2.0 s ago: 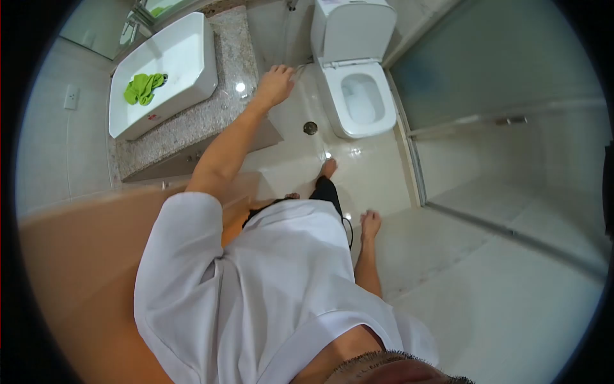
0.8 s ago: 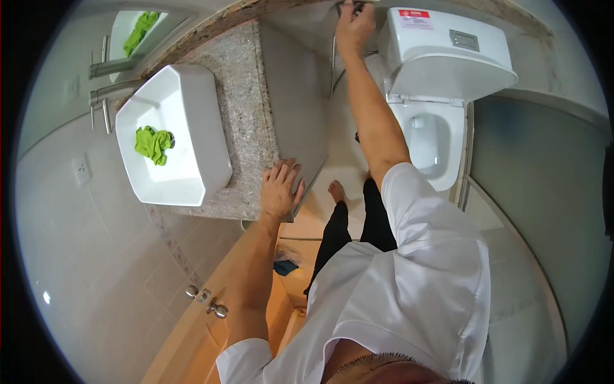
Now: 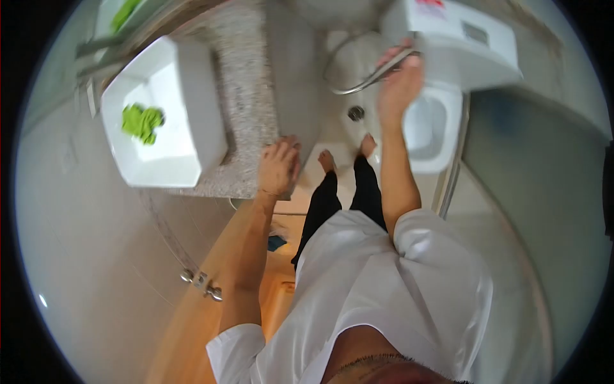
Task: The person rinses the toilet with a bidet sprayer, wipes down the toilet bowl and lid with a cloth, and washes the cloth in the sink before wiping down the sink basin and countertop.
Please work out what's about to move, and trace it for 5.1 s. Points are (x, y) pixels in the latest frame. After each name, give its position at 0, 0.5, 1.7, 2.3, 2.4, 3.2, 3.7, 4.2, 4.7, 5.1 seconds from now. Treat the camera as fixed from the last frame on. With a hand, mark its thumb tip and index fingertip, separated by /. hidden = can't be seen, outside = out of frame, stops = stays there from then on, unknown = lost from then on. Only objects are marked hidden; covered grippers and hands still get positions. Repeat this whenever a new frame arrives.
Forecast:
chrome bidet sprayer: (395, 60) (411, 163) (406, 146) (431, 144) (433, 153) (412, 177) (437, 169) (416, 176) (410, 150) (424, 125)
left hand: (295, 157)/(299, 144) (386, 161)/(395, 153) (398, 111)/(412, 103) (415, 108)/(425, 93) (423, 118)/(432, 105) (424, 156)/(421, 159) (447, 138)/(440, 134) (434, 159)/(425, 154) (399, 111)/(396, 102) (398, 104)/(402, 87)
right hand: (416, 55)/(403, 39) (423, 159)/(418, 153) (417, 143)/(407, 137) (442, 144)/(435, 134) (444, 154)/(437, 144) (419, 179)/(413, 171) (445, 171)/(439, 162) (425, 177)/(419, 170) (418, 148)/(409, 142) (429, 126)/(421, 122)

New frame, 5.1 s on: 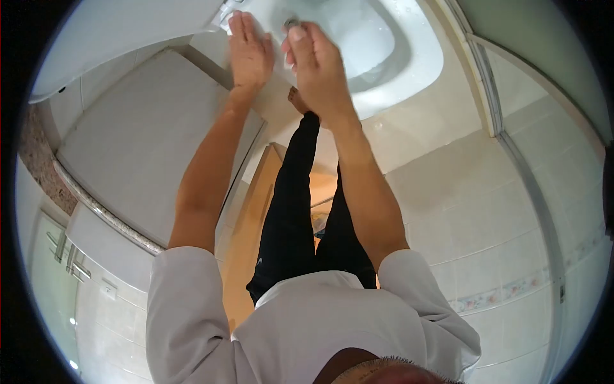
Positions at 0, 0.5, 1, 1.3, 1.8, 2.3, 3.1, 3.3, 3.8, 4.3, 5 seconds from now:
chrome bidet sprayer: (293, 35) (342, 59) (348, 132) (337, 178) (346, 243) (282, 280) (207, 276) (171, 266) (83, 250) hidden (64, 59)
left hand: (271, 33)/(250, 10) (312, 59)/(298, 29) (356, 135)/(335, 109) (356, 186)/(333, 152) (361, 250)/(342, 229) (324, 270)/(307, 253) (265, 258)/(257, 246) (235, 250)/(233, 238) (109, 248)/(109, 231) unknown
right hand: (296, 28)/(287, 34) (357, 37)/(341, 37) (384, 192)/(390, 180) (404, 274)/(401, 267) (327, 254)/(323, 249) (354, 259)/(353, 256) (344, 259)/(342, 257) (349, 260)/(347, 257) (364, 263)/(360, 264) (387, 288)/(383, 284) (407, 293)/(405, 288)

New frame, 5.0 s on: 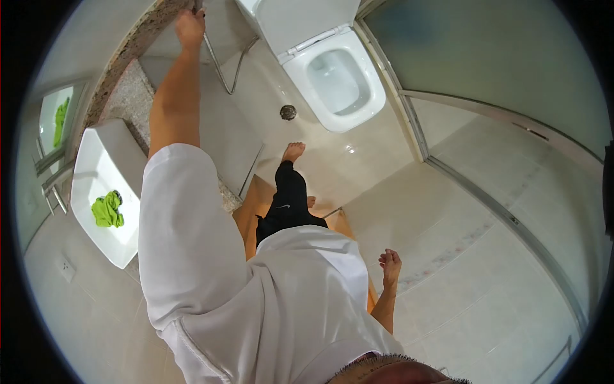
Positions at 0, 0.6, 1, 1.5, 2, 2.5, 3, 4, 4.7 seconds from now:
green cloth: (110, 204) (110, 204) (110, 204) (113, 198) (99, 199) (99, 199) (99, 199) (96, 198) (94, 190)
chrome faucet handle: (49, 203) hidden hidden hidden hidden (61, 199) hidden hidden hidden
left hand: (204, 7)/(191, 11) (229, 94)/(221, 88) (106, 251)/(103, 249) (98, 210)/(97, 213) (54, 224)/(60, 220) (53, 203)/(59, 199) unknown
right hand: (386, 249)/(384, 248) (379, 222)/(377, 223) (395, 118)/(392, 121) (376, 171)/(376, 170) (331, 131)/(334, 132) (353, 168)/(354, 165) unknown

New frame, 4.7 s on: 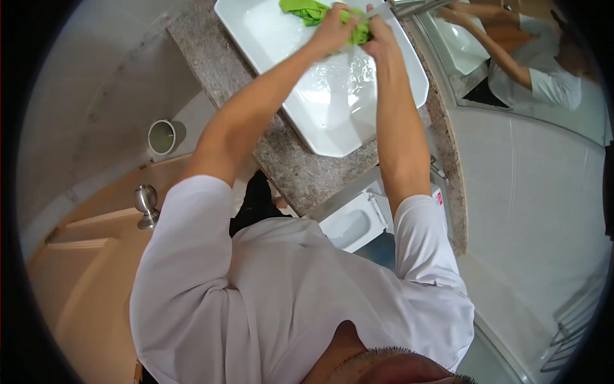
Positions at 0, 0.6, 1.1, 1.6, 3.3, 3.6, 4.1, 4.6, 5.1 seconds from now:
green cloth: (356, 28) (365, 34) (361, 33) (363, 32) (364, 38) (373, 22) (347, 21) (353, 19) (351, 28)
left hand: (356, 16)/(350, 16) (370, 21)/(362, 17) (390, 33)/(381, 31) outside/(356, 7) outside (394, 19)/(383, 6) outside/(365, 12) (374, 0)/(362, 10) (373, 8)/(360, 16)
right hand: (371, 7)/(360, 7) (365, 19)/(353, 15) (367, 19)/(354, 14) (378, 24)/(365, 21) (369, 55)/(372, 44) (354, 34)/(371, 34) (346, 34)/(349, 34) (358, 41)/(360, 38) (354, 45)/(356, 45)

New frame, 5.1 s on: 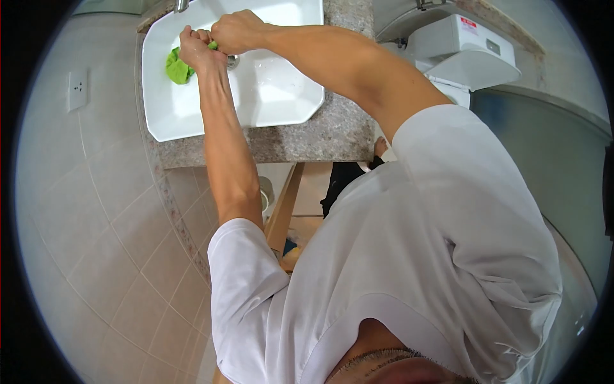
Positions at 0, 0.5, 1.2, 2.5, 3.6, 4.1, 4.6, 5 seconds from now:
green cloth: (204, 45) (309, 23) (445, 96) (453, 109) (454, 150) (434, 149) (443, 154) (419, 142)
left hand: (187, 26)/(191, 40) outside (416, 120)/(413, 117) (414, 84)/(408, 82) (420, 85)/(410, 85) (420, 85)/(409, 86) (403, 95)/(401, 87) (417, 95)/(417, 87)
right hand: (223, 44)/(226, 39) (333, 51)/(335, 29) (443, 91)/(444, 86) (456, 113)/(457, 102) (451, 147)/(463, 146) (426, 150)/(432, 143) (432, 143)/(433, 144) (418, 135)/(424, 135)

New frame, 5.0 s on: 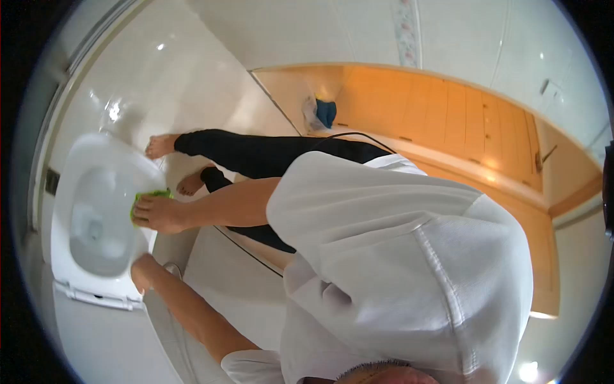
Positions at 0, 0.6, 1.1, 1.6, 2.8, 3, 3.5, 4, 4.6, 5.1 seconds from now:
green cloth: (148, 206) (138, 250) (102, 164) (127, 226) (120, 201) (113, 233) (110, 169) (119, 228) (140, 227) (146, 221)
left hand: (121, 258)/(118, 268) (134, 286)/(138, 281) (141, 293)/(142, 280) (141, 293)/(142, 280) (140, 296)/(145, 285) (141, 298)/(145, 286) (141, 296)/(146, 285) (184, 334)/(179, 328) outside outside
right hand: (150, 224)/(137, 218) (126, 258)/(128, 255) (101, 168)/(97, 169) (131, 218)/(123, 225) (127, 199)/(119, 212) (117, 229)/(112, 236) (105, 176)/(101, 174) (117, 240)/(106, 235) (140, 237)/(126, 230) (143, 232)/(131, 221)

